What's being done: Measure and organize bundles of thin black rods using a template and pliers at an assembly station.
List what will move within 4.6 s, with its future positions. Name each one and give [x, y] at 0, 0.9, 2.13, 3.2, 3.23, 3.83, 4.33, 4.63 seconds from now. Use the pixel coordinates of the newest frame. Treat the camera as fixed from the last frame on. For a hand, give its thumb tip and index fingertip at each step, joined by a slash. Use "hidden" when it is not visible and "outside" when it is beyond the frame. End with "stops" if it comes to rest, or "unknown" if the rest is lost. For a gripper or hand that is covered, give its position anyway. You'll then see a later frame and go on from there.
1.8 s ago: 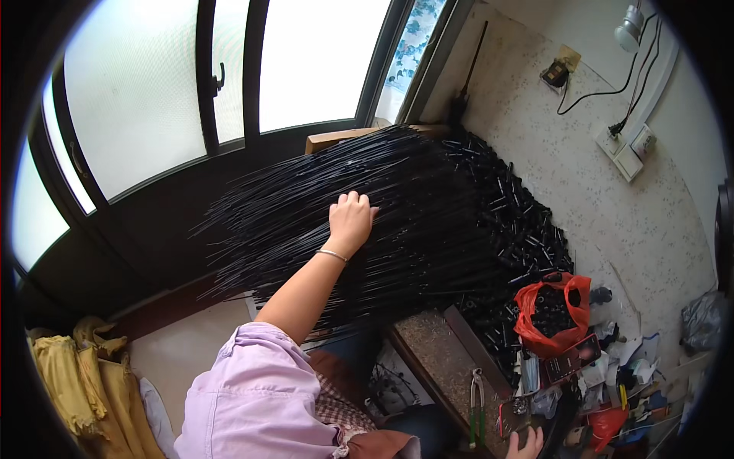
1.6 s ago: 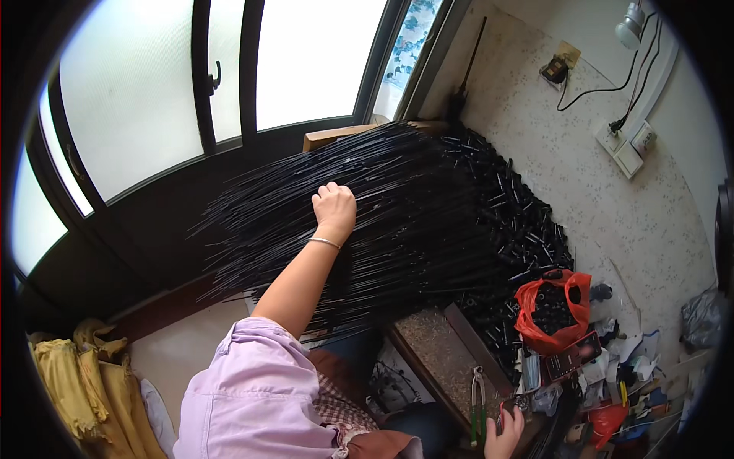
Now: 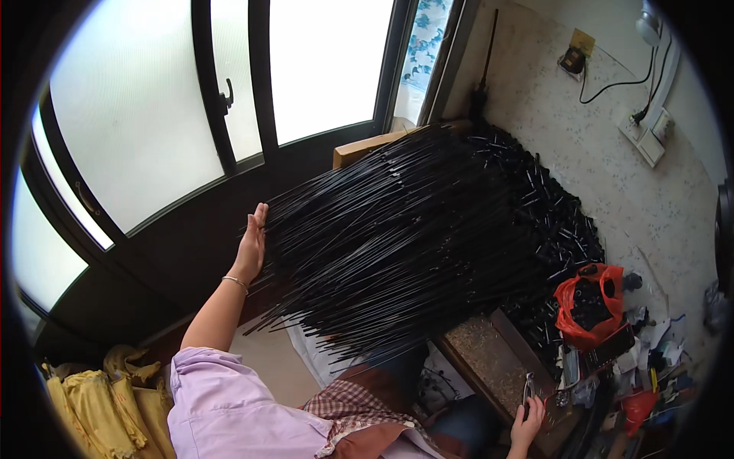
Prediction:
bundle of thin black rods: hidden hidden [653, 235] [617, 337] [608, 347] [551, 369] [548, 362] [548, 353]
left hand: [256, 221]/[268, 213] [437, 194]/[434, 193] [651, 256]/[646, 244] [612, 384]/[612, 382] [606, 388]/[606, 387] [538, 401]/[549, 389] [527, 400]/[528, 398] [533, 397]/[545, 392]
right hand: [528, 420]/[536, 412] [551, 415]/[559, 408] [559, 431]/[566, 422] [559, 413]/[554, 399] [569, 409]/[559, 395] [628, 354]/[602, 340] [582, 348]/[563, 351] [594, 347]/[601, 345]

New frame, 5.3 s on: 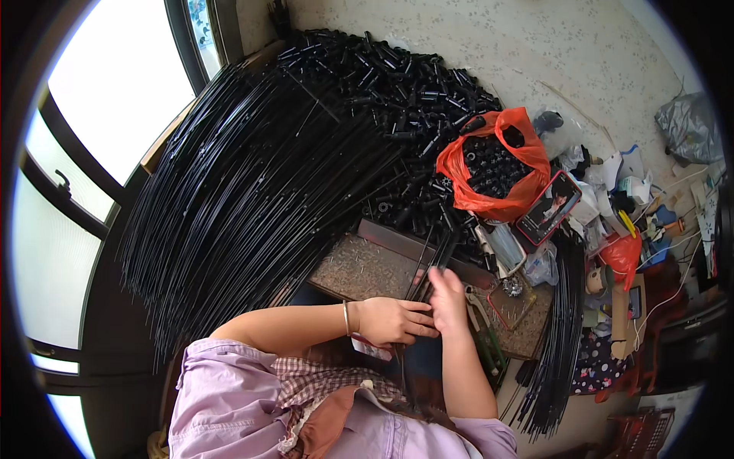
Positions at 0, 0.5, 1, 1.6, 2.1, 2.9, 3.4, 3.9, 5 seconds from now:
bundle of thin black rods: [415, 298] [409, 305] [410, 298] [418, 292] [439, 312] [456, 295] [437, 340] [433, 364] [409, 319]
left hand: [403, 354]/[419, 349] [404, 357]/[412, 352] [403, 356]/[415, 350] [421, 358]/[433, 348] [434, 375]/[440, 363] [492, 364]/[504, 347] [478, 376]/[485, 361] [475, 407]/[485, 391] [393, 383]/[428, 335]
right hand: [441, 277]/[437, 273] [441, 270]/[433, 272] [444, 274]/[431, 274] [459, 287]/[446, 280] [464, 396]/[455, 371] [522, 269]/[524, 266] [516, 381]/[513, 374] [505, 404]/[503, 401] [528, 263]/[527, 260]

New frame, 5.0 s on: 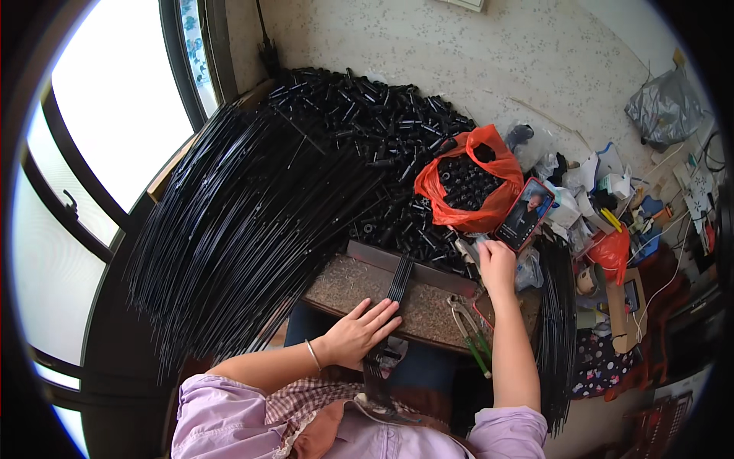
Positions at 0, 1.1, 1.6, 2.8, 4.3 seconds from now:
bundle of thin black rods: [388, 316] hidden [389, 291] [384, 291] [383, 301]
right hand: [489, 256]/[489, 254] [444, 261]/[438, 256] [444, 263]/[437, 257] [442, 265]/[435, 257] [474, 262]/[478, 261]

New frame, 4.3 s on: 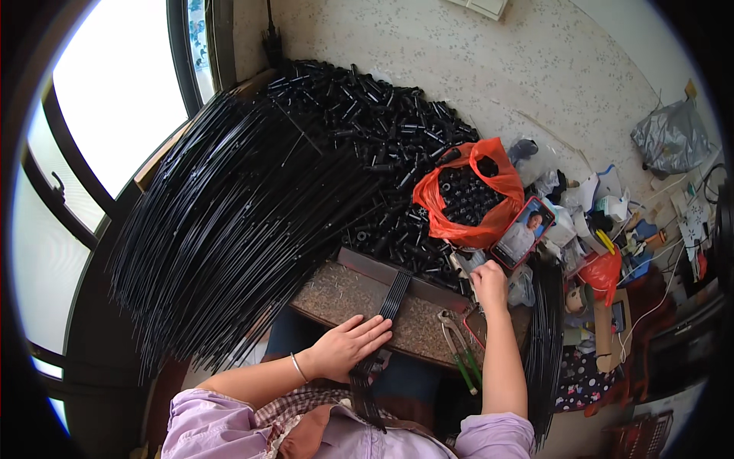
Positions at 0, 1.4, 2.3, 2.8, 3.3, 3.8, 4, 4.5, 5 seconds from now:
bundle of thin black rods: [383, 321] [382, 323] outside [395, 382] [491, 415] [514, 444] [397, 374] [416, 371] [410, 363]
black plastic sleeve: hidden hidden hidden hidden hidden hidden hidden [410, 167] [423, 157]
left hand: [369, 384]/[396, 344] [364, 377]/[397, 339] [373, 437]/[391, 395] [422, 421]/[417, 415] [382, 405]/[388, 370] [354, 339]/[350, 296] [439, 391]/[455, 349] [433, 184]/[413, 175] [438, 166]/[437, 158]
right hand: [480, 286]/[483, 285] [441, 283]/[441, 277] outside outside/[379, 445] [627, 421]/[618, 401] outside/[511, 450] [394, 388]/[383, 383] [451, 336]/[440, 334] [445, 328]/[436, 326]

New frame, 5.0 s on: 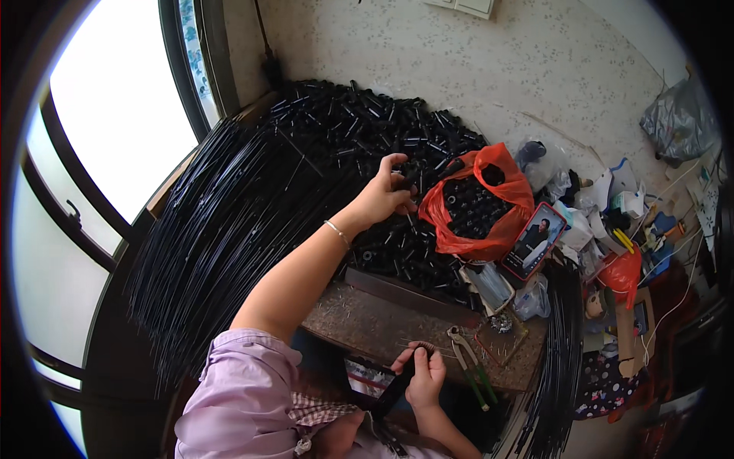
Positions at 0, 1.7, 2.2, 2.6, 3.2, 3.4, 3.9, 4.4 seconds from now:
bundle of thin black rods: [393, 392] [357, 452] [358, 441] [357, 441] [367, 440] [364, 447] [370, 443] [368, 450]
black plastic runner tube: [407, 202] [376, 399] [375, 385] [380, 385] [388, 380] [382, 391] [384, 385] [382, 393]
black plastic sleeve: [400, 184] [344, 388] [342, 374] [343, 379] [363, 392] [346, 385] [354, 377] [369, 373]
left hand: [416, 192]/[416, 183] [373, 414]/[380, 401] [373, 404]/[379, 389] [376, 405]/[384, 388] [388, 403]/[389, 388] [378, 412]/[383, 402] [382, 406]/[384, 398] [398, 403]/[423, 376]
right hand: [429, 358]/[420, 356] [392, 416]/[399, 409] [392, 407]/[400, 398] [393, 406]/[401, 397] [399, 400]/[400, 398] [395, 412]/[384, 403] [399, 410]/[385, 405] [392, 419]/[391, 421]

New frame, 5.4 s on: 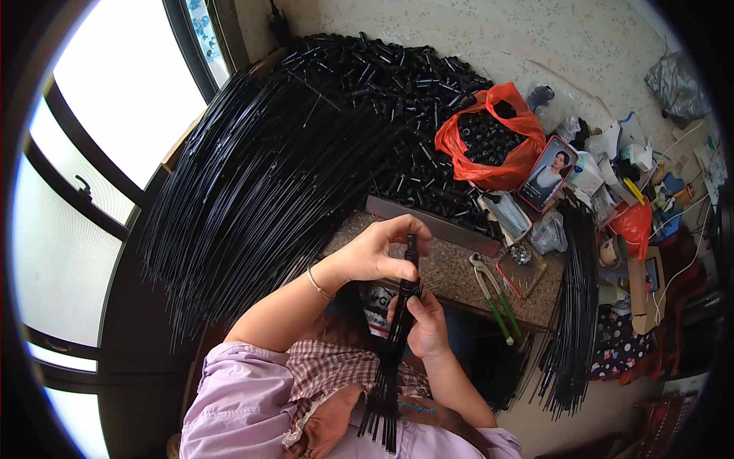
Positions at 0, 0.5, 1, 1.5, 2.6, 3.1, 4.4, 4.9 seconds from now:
bundle of thin black rods: [392, 356] [398, 356] [386, 375] [356, 365] [423, 315] [389, 333] [406, 324] [334, 287]
black plastic sleeve: [412, 252] [421, 264] [401, 286] [390, 294] [464, 278] [407, 328] [417, 292] [333, 257]
left hand: [429, 280]/[435, 255] [428, 285]/[410, 272] [414, 317]/[407, 304] [386, 331]/[392, 305] [445, 359]/[456, 283] [395, 370]/[419, 349] [438, 350]/[437, 335] [408, 314]/[394, 304]
right hand: [422, 307]/[417, 306] [425, 310]/[421, 312] [416, 337]/[406, 327] [395, 331]/[389, 311] [453, 321]/[458, 304] [411, 365]/[422, 349] [426, 340]/[445, 304] [483, 351]/[501, 327]

